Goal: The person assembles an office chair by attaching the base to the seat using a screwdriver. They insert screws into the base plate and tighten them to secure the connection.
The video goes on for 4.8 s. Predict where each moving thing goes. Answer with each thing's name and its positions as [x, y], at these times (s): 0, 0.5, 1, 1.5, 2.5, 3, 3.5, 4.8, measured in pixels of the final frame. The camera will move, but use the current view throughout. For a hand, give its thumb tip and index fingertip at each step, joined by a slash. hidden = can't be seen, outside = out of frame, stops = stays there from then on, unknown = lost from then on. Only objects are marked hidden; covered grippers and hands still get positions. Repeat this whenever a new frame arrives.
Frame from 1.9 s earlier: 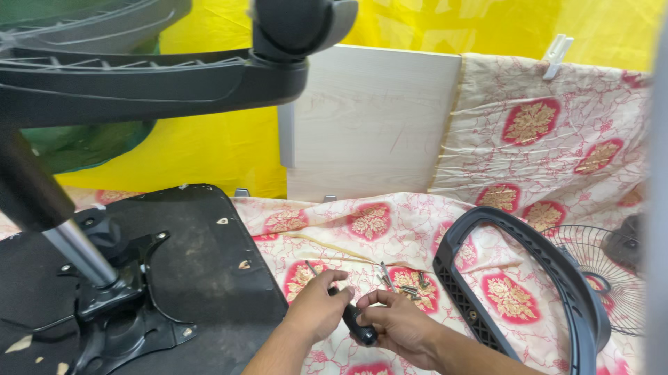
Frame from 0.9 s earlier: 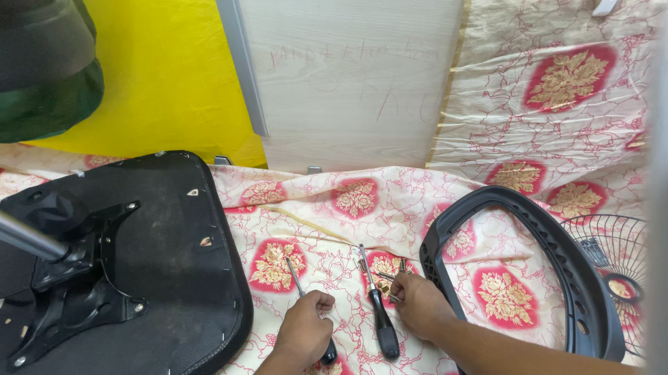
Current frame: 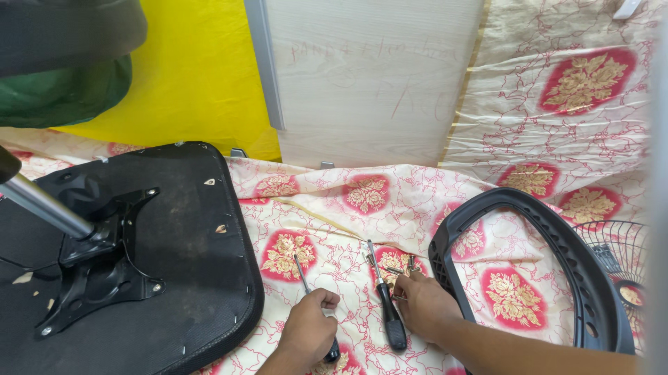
black-handled Phillips screwdriver: [317, 315] [313, 300] [267, 259] [251, 268] [260, 278] [199, 230] [134, 202] [102, 175]
upside-down black office chair: [16, 187] [16, 187] [16, 187] [16, 187] [16, 187] [16, 187] [16, 187] outside
left hand: [328, 320]/[332, 303] [327, 301]/[326, 286] [281, 261]/[270, 238] [241, 273]/[238, 235] [199, 278]/[207, 280] [149, 290]/[163, 316] [110, 320]/[120, 303] [143, 291]/[162, 291]
right hand: [402, 303]/[398, 293] [366, 261]/[367, 262] [297, 253]/[287, 251] [253, 257]/[245, 267] [248, 267]/[247, 278] [185, 209]/[166, 223] [120, 179]/[105, 185] [69, 140]/[46, 149]

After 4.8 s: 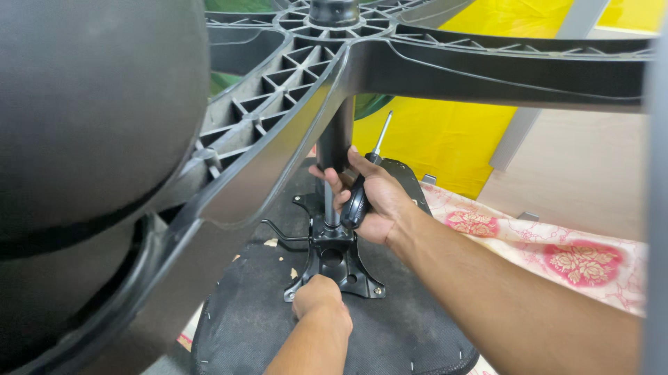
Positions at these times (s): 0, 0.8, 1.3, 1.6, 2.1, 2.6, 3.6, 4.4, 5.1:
black-handled Phillips screwdriver: [364, 179] [365, 183] [361, 183] [368, 186] [399, 251] [437, 305] [394, 263] [409, 240] [431, 241]
upside-down black office chair: [334, 161] [333, 167] [330, 171] [336, 171] [325, 172] [325, 172] [318, 176] [308, 178] [308, 178]
left hand: [316, 284]/[325, 289] [315, 307]/[312, 289] [295, 303]/[300, 285] [301, 291]/[308, 284] [357, 267]/[354, 282] [389, 278]/[385, 288] [399, 268]/[395, 281] [418, 251]/[409, 255] [377, 280]/[382, 262]
right hand: [353, 147]/[330, 151] [355, 150]/[337, 155] [348, 149]/[328, 152] [359, 142]/[335, 155] [398, 226]/[375, 239] [424, 287]/[417, 299] [526, 132]/[445, 125] [529, 93]/[481, 122] [429, 222]/[435, 219]

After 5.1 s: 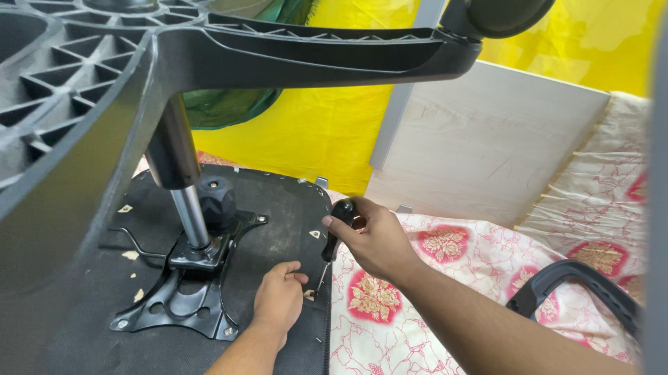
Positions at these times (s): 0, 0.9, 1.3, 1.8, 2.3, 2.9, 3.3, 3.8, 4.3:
black-handled Phillips screwdriver: [333, 240] [368, 240] [420, 261] [440, 284] [374, 255] [347, 241] [343, 248] [341, 253] [337, 255]
small metal screw: hidden [373, 321] [348, 312] [322, 302] [300, 293] [302, 294] [301, 293] [307, 298] [309, 298]
left hand: [291, 283]/[298, 263] [326, 309]/[314, 288] [373, 323]/[374, 306] [386, 313]/[378, 310] [302, 296]/[306, 283] [304, 299]/[303, 289] [302, 301]/[304, 289] [309, 304]/[307, 293] [309, 305]/[309, 293]
right hand: [328, 221]/[338, 216] [372, 214]/[371, 212] [431, 228]/[430, 237] [452, 253]/[449, 264] [377, 219]/[380, 229] [350, 221]/[353, 221] [349, 228]/[354, 226] [345, 231]/[350, 230] [339, 231]/[347, 235]

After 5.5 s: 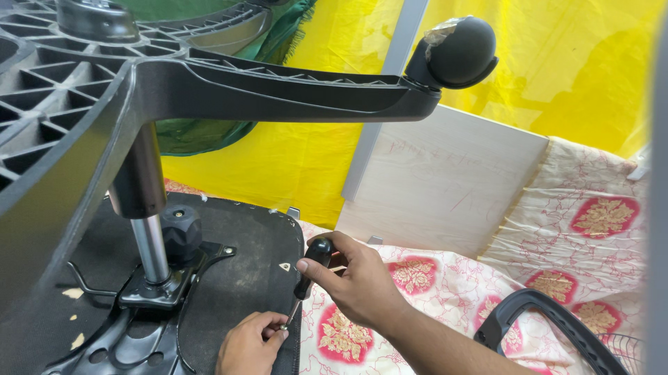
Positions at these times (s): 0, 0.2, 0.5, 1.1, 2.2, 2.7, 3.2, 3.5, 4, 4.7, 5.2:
right hand: [300, 263]/[311, 253] [302, 262]/[314, 252] [303, 260]/[313, 251] [302, 258]/[314, 245] [309, 257]/[319, 242] [313, 256]/[324, 241] [306, 264]/[313, 222] [300, 275]/[292, 236] [297, 269]/[295, 233] [294, 266]/[298, 232] [303, 262]/[298, 231]

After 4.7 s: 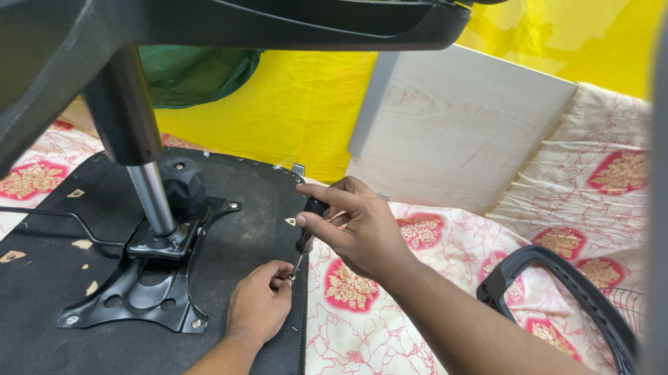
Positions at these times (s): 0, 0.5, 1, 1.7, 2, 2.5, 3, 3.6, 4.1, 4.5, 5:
left hand: [287, 284]/[289, 274] [288, 284]/[288, 277] [289, 285]/[286, 271] [289, 284]/[279, 262] [272, 270]/[281, 273] [273, 245]/[274, 230] [316, 253]/[301, 235] [299, 244]/[307, 222] [316, 227]/[298, 202] [315, 220]/[307, 196] [320, 222]/[301, 201]
right hand: [298, 223]/[301, 190] [307, 219]/[302, 189] [297, 222]/[302, 190] [316, 209]/[295, 185] [301, 217]/[300, 192] [307, 209]/[298, 198] [300, 211]/[304, 195] [311, 212]/[297, 194] [301, 209]/[304, 192] [311, 201]/[305, 188] [315, 193]/[320, 195]

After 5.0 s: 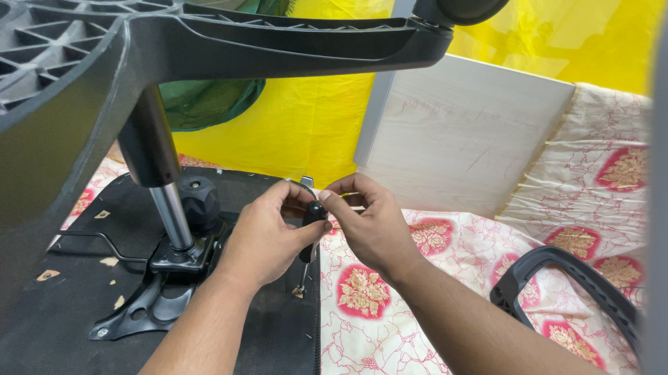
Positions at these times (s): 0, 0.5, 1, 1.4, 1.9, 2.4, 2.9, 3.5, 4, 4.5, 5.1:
black-handled Phillips screwdriver: [310, 237] [310, 238] [312, 238] [310, 244] [307, 239] [310, 242] [311, 245] [311, 249] [317, 257] [320, 251] [326, 248]
small metal screw: [301, 289] [301, 288] [301, 286] [300, 291] [299, 292] [302, 295] [301, 295] [302, 299] [307, 314] stops
left hand: [328, 226]/[310, 207] [331, 233]/[307, 196] [325, 230]/[310, 178] [327, 232]/[312, 185] [328, 230]/[313, 176] [324, 234]/[310, 190] [323, 233]/[314, 191] [326, 238]/[322, 207] [339, 240]/[322, 206] [326, 230]/[318, 206] [320, 214]/[318, 212]
right hand: [322, 199]/[327, 200] [316, 210]/[326, 208] [323, 212]/[313, 202] [313, 218]/[318, 211] [322, 217]/[307, 201] [311, 217]/[324, 211] [315, 220]/[309, 210] [314, 223]/[316, 213] [320, 223]/[325, 219] [345, 239]/[333, 211] [351, 249]/[337, 212]

